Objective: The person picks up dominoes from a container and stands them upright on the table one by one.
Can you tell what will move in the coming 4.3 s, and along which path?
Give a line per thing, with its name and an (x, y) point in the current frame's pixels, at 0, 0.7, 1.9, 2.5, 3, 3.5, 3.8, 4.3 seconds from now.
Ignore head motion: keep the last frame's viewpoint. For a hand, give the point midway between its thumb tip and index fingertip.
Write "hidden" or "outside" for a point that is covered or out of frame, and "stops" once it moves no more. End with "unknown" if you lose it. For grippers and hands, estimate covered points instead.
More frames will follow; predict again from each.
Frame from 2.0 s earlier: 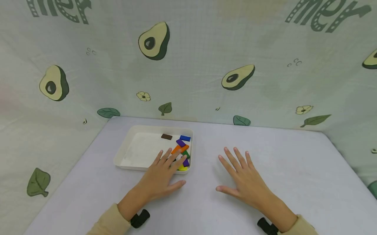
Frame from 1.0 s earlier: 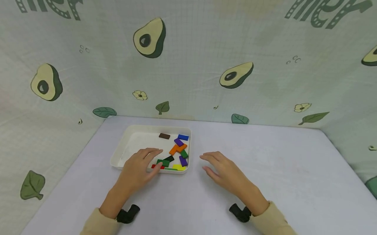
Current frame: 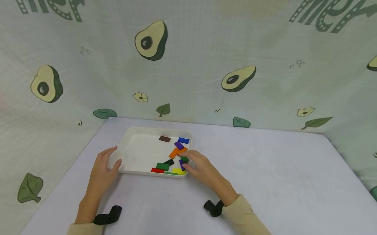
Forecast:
right hand: (181, 162) (170, 168) (167, 180) stops

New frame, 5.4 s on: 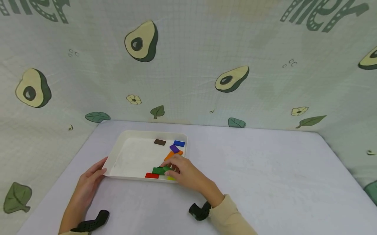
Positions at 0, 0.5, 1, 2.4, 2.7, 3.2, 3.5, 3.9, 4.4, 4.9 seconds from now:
green domino: (167, 170) (184, 152) (196, 147) (201, 146) stops
right hand: (163, 173) (182, 154) (194, 149) (201, 147) (201, 147) (201, 146) (203, 145) (204, 143) (194, 140) (177, 150)

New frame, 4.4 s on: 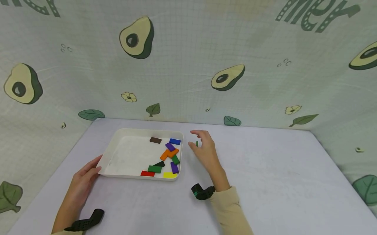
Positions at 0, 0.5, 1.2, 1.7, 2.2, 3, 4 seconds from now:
orange domino: (174, 153) (174, 153) (171, 155) hidden hidden hidden (167, 165)
right hand: (190, 138) (173, 149) (168, 160) (167, 163) (167, 163) (168, 164) (167, 167)

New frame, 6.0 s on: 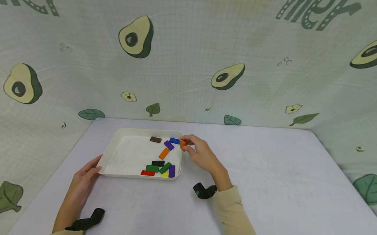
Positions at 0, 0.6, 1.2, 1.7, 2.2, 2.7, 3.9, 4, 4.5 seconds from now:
orange domino: (183, 145) (197, 140) (206, 140) (207, 143) (209, 144) stops
right hand: (182, 145) (197, 139) (207, 140) (209, 142) (210, 144) (210, 145) (210, 144) (210, 143) (210, 138)

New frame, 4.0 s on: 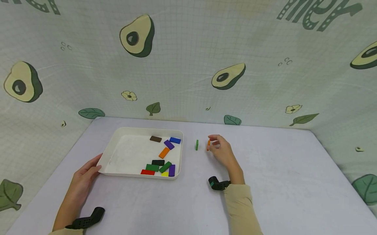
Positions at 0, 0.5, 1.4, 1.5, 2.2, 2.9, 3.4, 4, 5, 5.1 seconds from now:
right hand: (210, 143) (210, 138) (191, 144) (187, 146) (168, 164) (169, 174) (168, 175) (165, 176) (167, 170) (166, 169)

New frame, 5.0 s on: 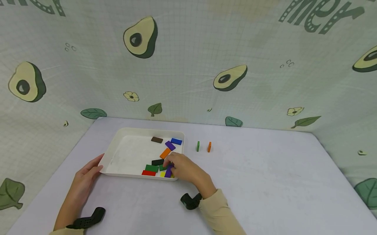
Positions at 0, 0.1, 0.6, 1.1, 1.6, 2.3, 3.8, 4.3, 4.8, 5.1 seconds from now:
purple domino: (168, 171) (169, 171) (169, 172) (170, 173) (173, 172) (178, 170) (203, 151) (216, 146) (224, 144) (225, 145)
right hand: (168, 170) (168, 170) (165, 173) (166, 174) (171, 171) (178, 169) (205, 151) (220, 146) (228, 143) (229, 144)

